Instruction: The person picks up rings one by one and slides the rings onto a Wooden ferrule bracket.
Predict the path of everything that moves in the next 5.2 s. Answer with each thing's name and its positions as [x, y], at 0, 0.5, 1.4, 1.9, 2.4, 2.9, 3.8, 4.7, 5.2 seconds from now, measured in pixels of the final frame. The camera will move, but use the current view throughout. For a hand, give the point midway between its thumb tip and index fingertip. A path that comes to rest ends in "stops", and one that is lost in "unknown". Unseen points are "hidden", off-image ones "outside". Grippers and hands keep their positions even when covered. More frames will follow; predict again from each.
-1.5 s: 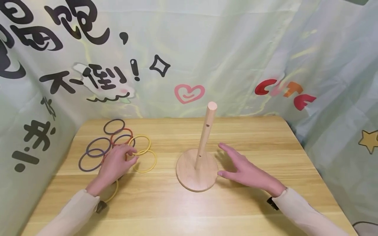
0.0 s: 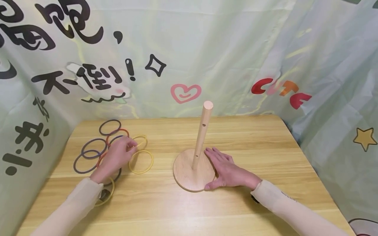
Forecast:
yellow plastic ring: [136, 144] [141, 134] [171, 117] [205, 113] [204, 129] [201, 149] [195, 167] stops
left hand: [138, 147] [133, 131] [159, 109] [190, 105] [193, 122] [192, 143] [189, 161] [183, 165] [160, 171]

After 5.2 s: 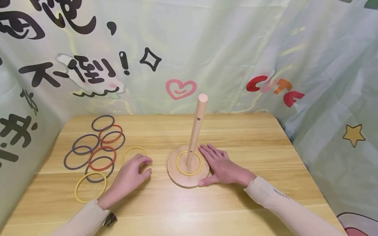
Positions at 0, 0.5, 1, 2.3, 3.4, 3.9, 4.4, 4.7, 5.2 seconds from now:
yellow plastic ring: [135, 158] [133, 157] [139, 158] [156, 167] [176, 128] [198, 110] [200, 128] [195, 146] [190, 157]
left hand: [153, 167] [142, 168] [143, 170] [147, 159] [164, 121] [184, 102] [191, 119] [188, 137] [185, 149]

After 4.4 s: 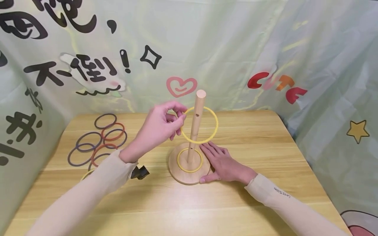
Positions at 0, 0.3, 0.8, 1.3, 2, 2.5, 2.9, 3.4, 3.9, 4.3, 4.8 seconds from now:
yellow plastic ring: [199, 125] [195, 142] [191, 154] [190, 158] stops
yellow plastic ring: [96, 184] [96, 184] [96, 184] [96, 184] [96, 184] [96, 184] [96, 184] [96, 184] [92, 183] [92, 184] [103, 188]
left hand: [190, 116] [189, 134] [185, 146] [185, 151] [180, 154] [161, 163] [139, 170] [125, 174] [107, 182] [105, 191] [108, 197]

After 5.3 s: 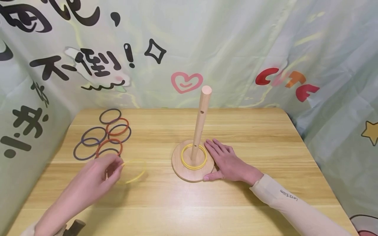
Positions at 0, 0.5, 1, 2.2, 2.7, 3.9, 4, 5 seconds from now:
yellow plastic ring: [129, 172] [158, 147] [182, 115] [199, 136] [198, 153] [197, 158] stops
left hand: [125, 169] [146, 141] [168, 108] [191, 130] [191, 147] [191, 152] [189, 153] [155, 156]

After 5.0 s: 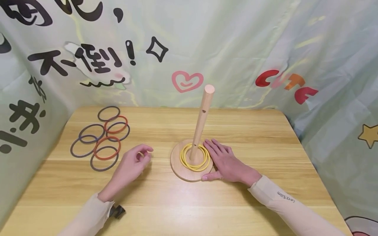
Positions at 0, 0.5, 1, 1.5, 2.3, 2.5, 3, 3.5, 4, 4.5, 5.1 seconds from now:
red plastic ring: [107, 148] [107, 148] [107, 148] [107, 148] [105, 149] [104, 146] [120, 130] [151, 118] [196, 89] [207, 120] [199, 145]
left hand: [154, 155] [135, 159] [120, 157] [110, 164] [111, 161] [109, 157] [107, 129] [143, 107] [184, 79] [198, 110] [194, 137]

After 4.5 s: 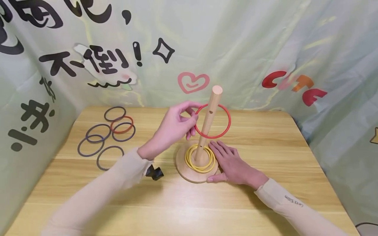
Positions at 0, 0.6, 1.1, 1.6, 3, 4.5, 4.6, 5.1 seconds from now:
red plastic ring: [213, 121] [204, 146] [200, 154] stops
blue plastic ring: [110, 158] [110, 158] [110, 158] [110, 158] [122, 160] [175, 131] [181, 127] [208, 103]
left hand: [203, 111] [199, 138] [195, 147] [174, 157] [129, 169] [167, 122] [174, 118] [201, 94]

